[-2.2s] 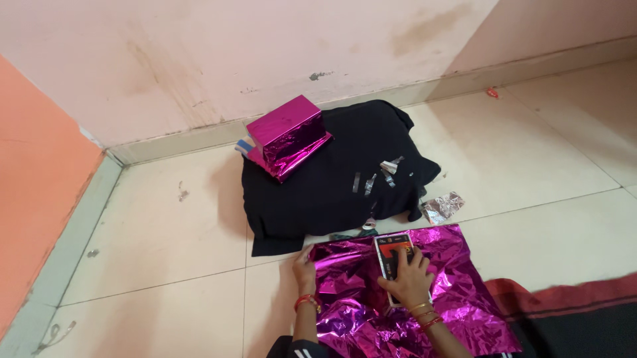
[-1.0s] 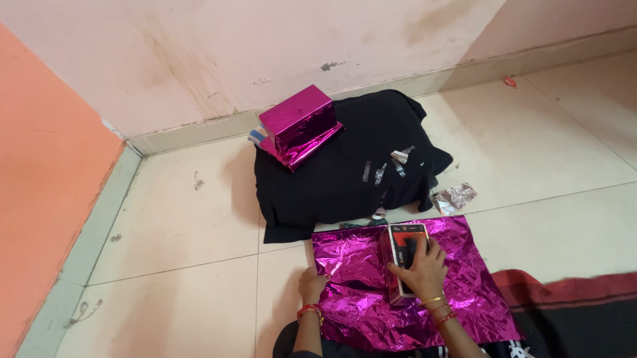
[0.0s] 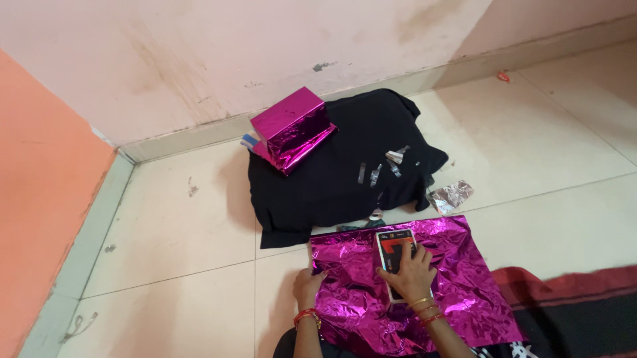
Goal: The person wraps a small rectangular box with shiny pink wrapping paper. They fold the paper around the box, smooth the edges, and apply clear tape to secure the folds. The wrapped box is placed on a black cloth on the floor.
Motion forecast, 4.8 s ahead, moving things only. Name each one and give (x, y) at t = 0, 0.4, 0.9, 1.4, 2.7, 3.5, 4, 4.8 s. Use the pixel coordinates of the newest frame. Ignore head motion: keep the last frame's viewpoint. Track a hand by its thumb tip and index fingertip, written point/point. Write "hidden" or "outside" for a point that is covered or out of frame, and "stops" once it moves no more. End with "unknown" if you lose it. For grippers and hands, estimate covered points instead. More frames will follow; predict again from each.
left hand: (327, 272)/(315, 279) (327, 266)/(315, 252) (379, 279)/(370, 254) (366, 262)/(371, 238) (371, 250)/(369, 230) (369, 249)/(360, 229) (339, 245)/(329, 232) (331, 281)/(316, 284)
right hand: (379, 271)/(406, 240) (377, 268)/(407, 242) (380, 269)/(410, 241) (381, 268)/(409, 241) (422, 228)/(408, 223) (442, 228)/(451, 208) (455, 220)/(462, 208) (381, 275)/(393, 237)

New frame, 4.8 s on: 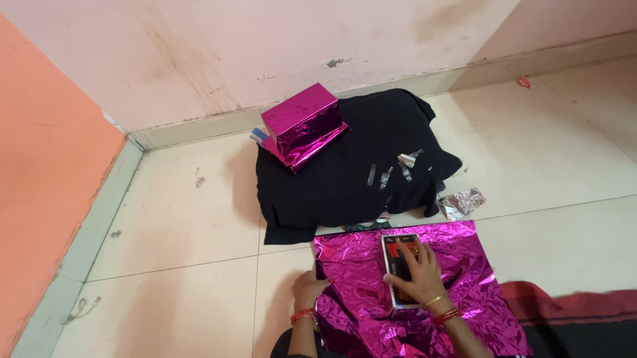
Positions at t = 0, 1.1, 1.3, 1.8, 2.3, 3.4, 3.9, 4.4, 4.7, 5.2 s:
shiny pink wrapping paper sheet: (410, 292) (411, 292) (412, 294) (423, 294) (442, 293) (425, 293) (426, 293) (421, 293) stops
left hand: (332, 280)/(317, 282) (329, 273)/(319, 282) (332, 266)/(329, 273) (356, 260)/(362, 260) (395, 256)/(400, 256) (350, 261)/(346, 272) (354, 260)/(352, 270) (347, 264)/(341, 274) (345, 263)/(335, 274) (342, 263)/(332, 275)
right hand: (384, 279)/(399, 241) (385, 287)/(402, 250) (384, 285)/(401, 250) (383, 278)/(400, 250) (405, 276)/(400, 250) (384, 284)/(404, 247) (384, 282)/(403, 247) (387, 280)/(410, 245) (380, 278)/(403, 243) (385, 281)/(410, 247)

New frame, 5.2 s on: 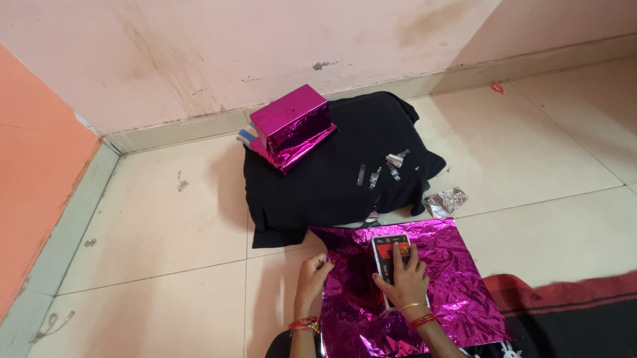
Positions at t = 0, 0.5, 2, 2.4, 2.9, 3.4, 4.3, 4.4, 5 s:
shiny pink wrapping paper sheet: (407, 287) (406, 287) (431, 284) (428, 284) (414, 284) (408, 285) (426, 285) (426, 284) (432, 283)
left hand: (332, 261)/(323, 274) (329, 261)/(321, 272) (409, 250)/(405, 255) (397, 250)/(396, 256) (340, 254)/(336, 264) (333, 254)/(328, 263) (417, 252)/(412, 258) (419, 252)/(414, 257) (421, 262)/(423, 251)
right hand: (375, 276)/(399, 242) (377, 275)/(400, 243) (410, 265)/(403, 250) (397, 265)/(397, 248) (374, 281)/(401, 242) (375, 279)/(404, 242) (413, 255)/(405, 252) (414, 255)/(408, 246) (420, 283)/(431, 266)

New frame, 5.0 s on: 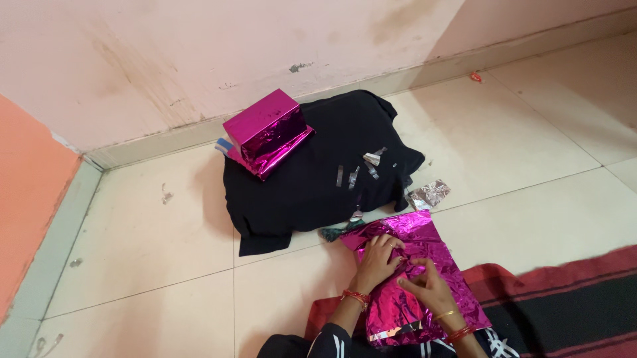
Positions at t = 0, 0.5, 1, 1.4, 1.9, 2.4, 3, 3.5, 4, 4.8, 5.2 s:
left hand: (400, 259)/(401, 248) (401, 258)/(399, 246) (402, 257)/(399, 245) (401, 257)/(399, 245) (402, 257)/(399, 254) (397, 251)/(399, 252) (343, 227)/(345, 225) (350, 243)/(349, 231) (349, 214)/(346, 218) (366, 205)/(360, 205) (383, 242)/(381, 231)
right hand: (400, 280)/(410, 262) (413, 303)/(416, 289) (406, 320)/(424, 317) (413, 326)/(423, 328) (423, 323)/(423, 314) (391, 293)/(384, 274) stops

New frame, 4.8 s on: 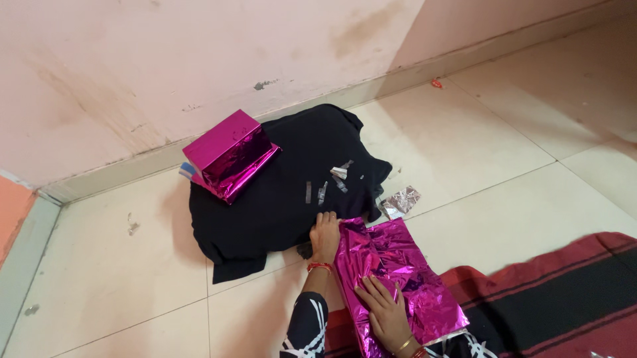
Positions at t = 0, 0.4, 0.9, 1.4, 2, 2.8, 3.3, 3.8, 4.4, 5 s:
shiny pink wrapping paper sheet: (396, 284) (396, 285) (392, 285) (382, 279) (379, 278) (381, 283) (390, 291) (391, 292) (393, 294) (388, 291)
left hand: (340, 218)/(334, 218) (358, 256)/(357, 244) (369, 266)/(361, 238) (368, 268)/(361, 246) (375, 272)/(365, 246) (376, 273)/(365, 242) (377, 274)/(368, 243) (372, 268)/(374, 248) (385, 273)/(379, 248) (380, 277)/(375, 248)
right hand: (371, 312)/(358, 287) (371, 310)/(360, 286) (379, 294)/(375, 282) (321, 236)/(319, 234) (327, 224)/(333, 225) (372, 235)/(372, 233) (381, 287)/(384, 273) (383, 285)/(384, 273) (385, 292)/(386, 278) (371, 304)/(380, 277)

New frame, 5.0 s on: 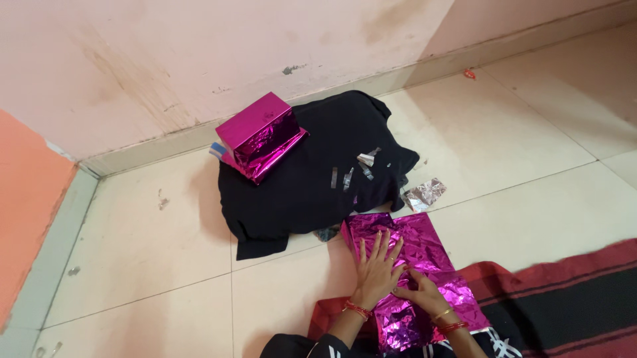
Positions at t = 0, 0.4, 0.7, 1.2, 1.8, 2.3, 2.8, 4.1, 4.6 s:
shiny pink wrapping paper sheet: (411, 279) (410, 278) (410, 278) (406, 280) (394, 277) (397, 275) (397, 275) (387, 273) (390, 272)
left hand: (405, 265)/(401, 237) (406, 268)/(399, 239) (407, 268)/(398, 238) (401, 267)/(392, 238) (407, 279)/(393, 248) (399, 277)/(385, 245) (409, 295)/(394, 253) (393, 309)/(384, 269) (386, 301)/(374, 271)
right hand: (393, 291)/(402, 266) (395, 298)/(411, 267) (399, 301)/(410, 268) (401, 321)/(407, 275) (407, 304)/(407, 276) (414, 315)/(411, 306) (412, 311)/(407, 302) (388, 267)/(381, 261) (391, 296)/(383, 257)

